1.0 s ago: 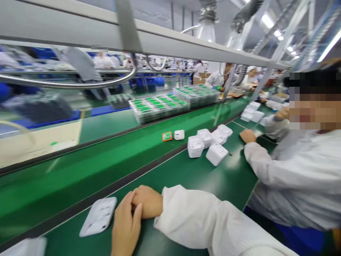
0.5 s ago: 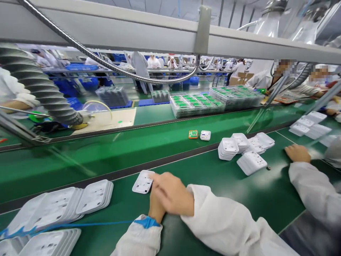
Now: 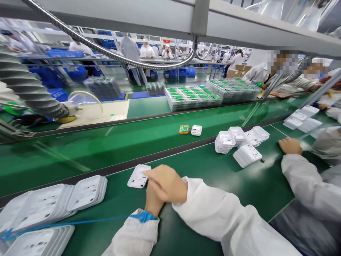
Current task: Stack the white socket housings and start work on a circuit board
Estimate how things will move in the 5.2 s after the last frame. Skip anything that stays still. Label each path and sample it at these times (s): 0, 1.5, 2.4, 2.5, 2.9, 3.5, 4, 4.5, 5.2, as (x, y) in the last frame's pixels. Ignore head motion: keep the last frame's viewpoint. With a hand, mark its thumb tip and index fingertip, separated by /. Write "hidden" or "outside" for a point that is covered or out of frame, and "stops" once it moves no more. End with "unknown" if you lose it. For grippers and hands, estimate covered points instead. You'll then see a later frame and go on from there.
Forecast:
left hand: (161, 179)/(166, 176) (166, 179)/(169, 175) (117, 175)/(72, 174) (69, 182)/outside (176, 177)/(173, 163) (177, 179)/(173, 163) stops
right hand: (158, 174)/(149, 168) (171, 147)/(170, 141) (167, 167)/(162, 166) (166, 167)/(161, 167) (165, 167)/(161, 162) (164, 169)/(161, 166) stops

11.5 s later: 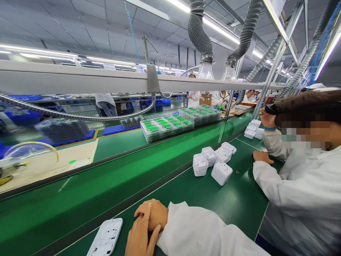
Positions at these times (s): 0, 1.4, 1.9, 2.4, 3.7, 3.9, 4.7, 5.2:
right hand: (137, 226)/(135, 219) (137, 225)/(135, 220) (137, 225)/(135, 219) (137, 226)/(135, 221) (138, 225)/(135, 221) (139, 225)/(135, 221) (135, 239)/(130, 229) (135, 238)/(129, 229)

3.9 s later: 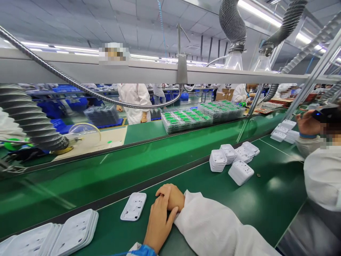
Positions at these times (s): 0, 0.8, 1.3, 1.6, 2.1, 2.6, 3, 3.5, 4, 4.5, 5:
right hand: (159, 202)/(156, 198) (156, 212)/(152, 203) stops

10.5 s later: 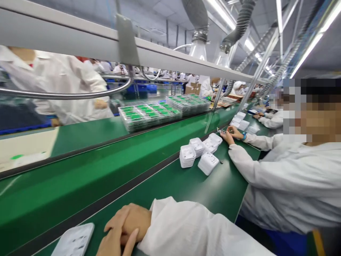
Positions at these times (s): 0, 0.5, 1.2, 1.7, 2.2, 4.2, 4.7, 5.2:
flat white socket housing: (74, 242) (74, 242) (74, 242) (74, 242) (83, 248) hidden hidden hidden

